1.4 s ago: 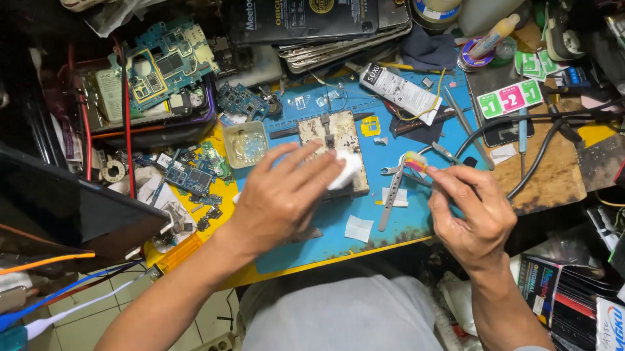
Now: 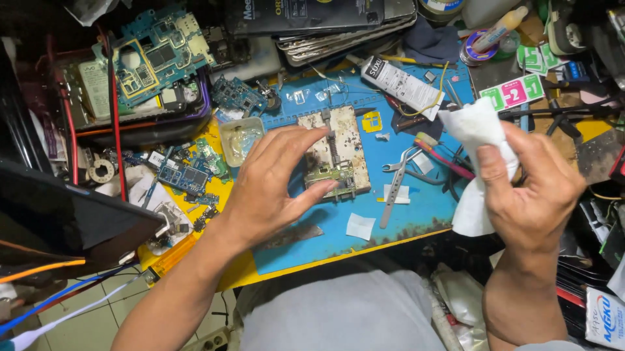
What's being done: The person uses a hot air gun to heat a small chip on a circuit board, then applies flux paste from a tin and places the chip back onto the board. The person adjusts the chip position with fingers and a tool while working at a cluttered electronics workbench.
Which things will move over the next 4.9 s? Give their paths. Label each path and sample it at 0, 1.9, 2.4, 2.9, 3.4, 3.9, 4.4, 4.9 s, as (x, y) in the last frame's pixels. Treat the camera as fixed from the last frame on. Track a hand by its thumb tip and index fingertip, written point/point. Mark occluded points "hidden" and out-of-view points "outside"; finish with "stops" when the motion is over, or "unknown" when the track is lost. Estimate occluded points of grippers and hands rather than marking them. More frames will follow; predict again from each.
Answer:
white paper tissue: (480, 164) (455, 147) stops
black hot air gun: hidden hidden hidden (491, 170) (465, 171) (462, 168) (448, 177) (425, 186)
left hand: (336, 186)/(325, 133) (333, 199)/(328, 160) (332, 202)/(327, 160) (335, 202)/(327, 160) (333, 186)/(324, 163) (332, 187)/(325, 161) (321, 171)/(313, 162) (318, 168)/(308, 166)

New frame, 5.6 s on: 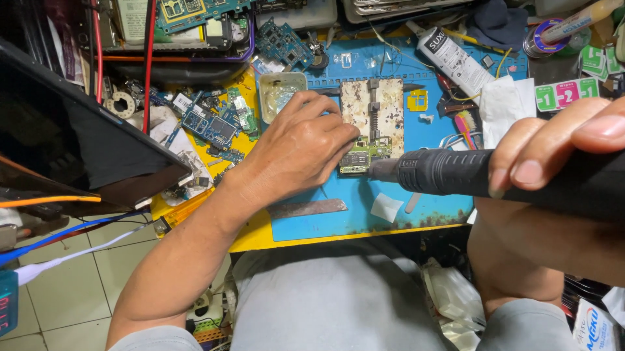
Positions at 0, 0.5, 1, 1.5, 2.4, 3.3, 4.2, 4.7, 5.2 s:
black hot air gun: (496, 175) (522, 161) (613, 161) (612, 166) (535, 157) (530, 150) (521, 162) (533, 149) (521, 149)
left hand: (352, 139)/(345, 140) (361, 167)/(351, 137) (361, 166)/(354, 135) (355, 153)/(355, 136) (360, 161)/(353, 138) (356, 151)/(352, 137) (353, 138)/(345, 140) stops
right hand: (548, 204)/(588, 149) outside/(612, 180) outside outside outside outside/(613, 161) outside outside/(613, 166) outside/(614, 164)

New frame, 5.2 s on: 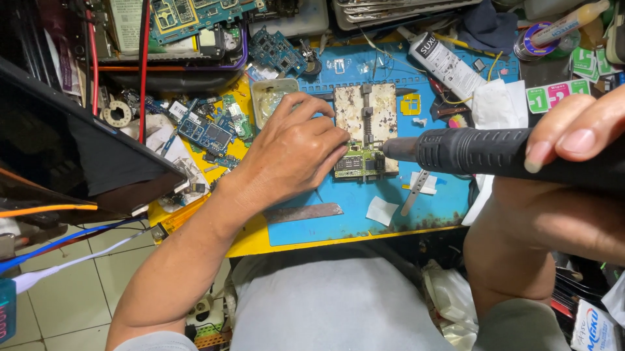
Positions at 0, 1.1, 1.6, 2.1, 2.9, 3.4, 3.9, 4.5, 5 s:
black hot air gun: (510, 153) (506, 160) (504, 161) (504, 161) (502, 165) (500, 163) (504, 157) (494, 169) (490, 180)
right hand: outside/(601, 167) outside/(597, 176) outside/(588, 179) outside/(588, 183) outside/(585, 187) outside/(584, 186) outside/(580, 179) outside/(575, 193) outside/(575, 202)

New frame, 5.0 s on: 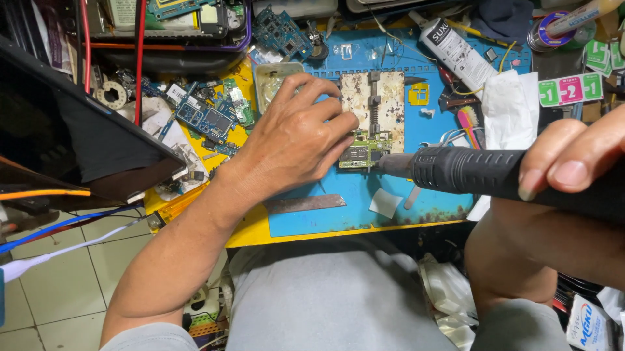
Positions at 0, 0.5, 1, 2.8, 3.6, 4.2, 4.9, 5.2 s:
black hot air gun: (506, 175) (523, 169) (517, 169) (529, 161) (514, 163) (516, 160) (522, 165) (520, 167)
left hand: (352, 134)/(342, 127) (353, 145)/(359, 145) (350, 148)/(355, 144) (347, 131)/(330, 125) (348, 133)/(330, 124) (347, 131)/(329, 125) (353, 143)/(329, 125) (352, 141)/(329, 125)
right hand: outside/(594, 199) outside/(604, 198) outside/(603, 195) outside/(594, 190) outside/(598, 181) outside/(596, 176) outside/(600, 184) outside/(602, 188)

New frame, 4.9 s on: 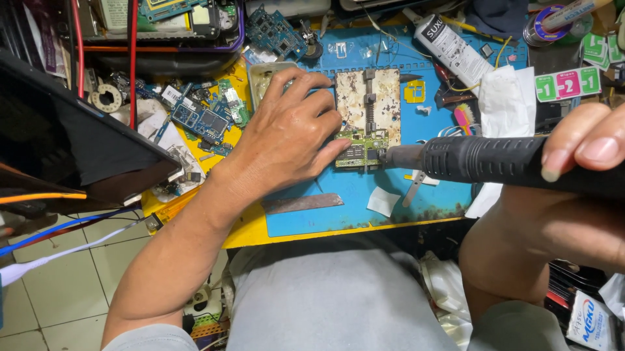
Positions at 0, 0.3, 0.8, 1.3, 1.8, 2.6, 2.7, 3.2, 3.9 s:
black hot air gun: (518, 162) (517, 164) (511, 162) (524, 158) (530, 158) (530, 163) (527, 163) (519, 156) (503, 169)
left hand: (349, 143)/(325, 125) (348, 140)/(325, 125) (342, 133)/(325, 125) (339, 117)/(330, 117) (354, 137)/(371, 127) outside outside (418, 349)/(445, 336) (373, 270)/(375, 263)
right hand: outside/(597, 180) outside/(599, 185) outside/(596, 181) outside/(593, 173) outside/(605, 175) outside/(607, 172) outside/(605, 174) outside/(592, 166) outside/(588, 173)

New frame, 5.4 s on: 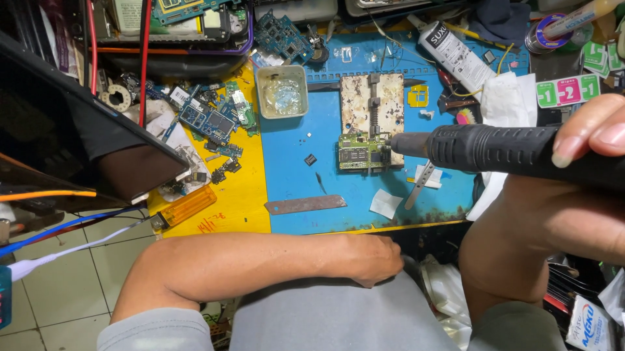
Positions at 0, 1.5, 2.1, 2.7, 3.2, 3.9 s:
black hot air gun: (523, 151) (515, 151) (492, 172) (500, 176) (504, 169) (489, 176)
right hand: outside/(600, 166) outside/(624, 112) outside/(589, 145) outside/(601, 151) outside/(610, 153) outside/(588, 155)

